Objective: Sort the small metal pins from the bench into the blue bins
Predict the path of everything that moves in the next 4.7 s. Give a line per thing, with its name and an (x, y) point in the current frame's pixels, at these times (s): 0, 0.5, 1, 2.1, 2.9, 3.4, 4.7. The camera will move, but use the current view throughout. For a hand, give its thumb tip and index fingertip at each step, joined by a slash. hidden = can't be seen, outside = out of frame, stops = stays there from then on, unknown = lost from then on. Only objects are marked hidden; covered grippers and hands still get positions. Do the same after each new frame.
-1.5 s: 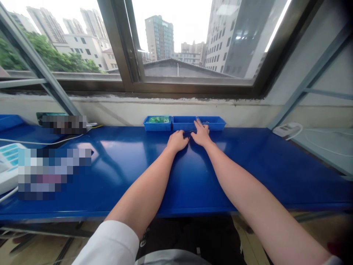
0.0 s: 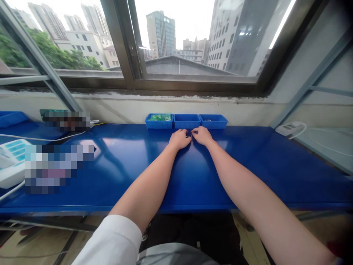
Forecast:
left hand: (189, 137)/(188, 133) (189, 137)/(191, 136) (188, 137)/(191, 134) (189, 137)/(190, 133) (186, 129)/(188, 132) (187, 131)/(186, 128) (182, 135)/(184, 127)
right hand: (193, 133)/(191, 133) (192, 134)/(186, 133) (191, 135)/(189, 134) (197, 137)/(194, 131) (189, 132)/(190, 131) (193, 130)/(192, 121) (187, 138)/(186, 137)

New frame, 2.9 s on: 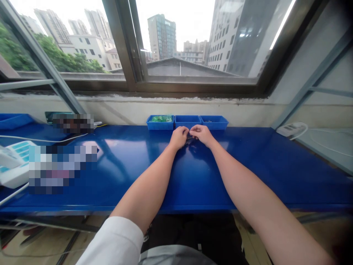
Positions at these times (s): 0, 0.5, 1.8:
right hand: (190, 133)/(191, 132) (193, 131)/(193, 122) (188, 139)/(186, 138)

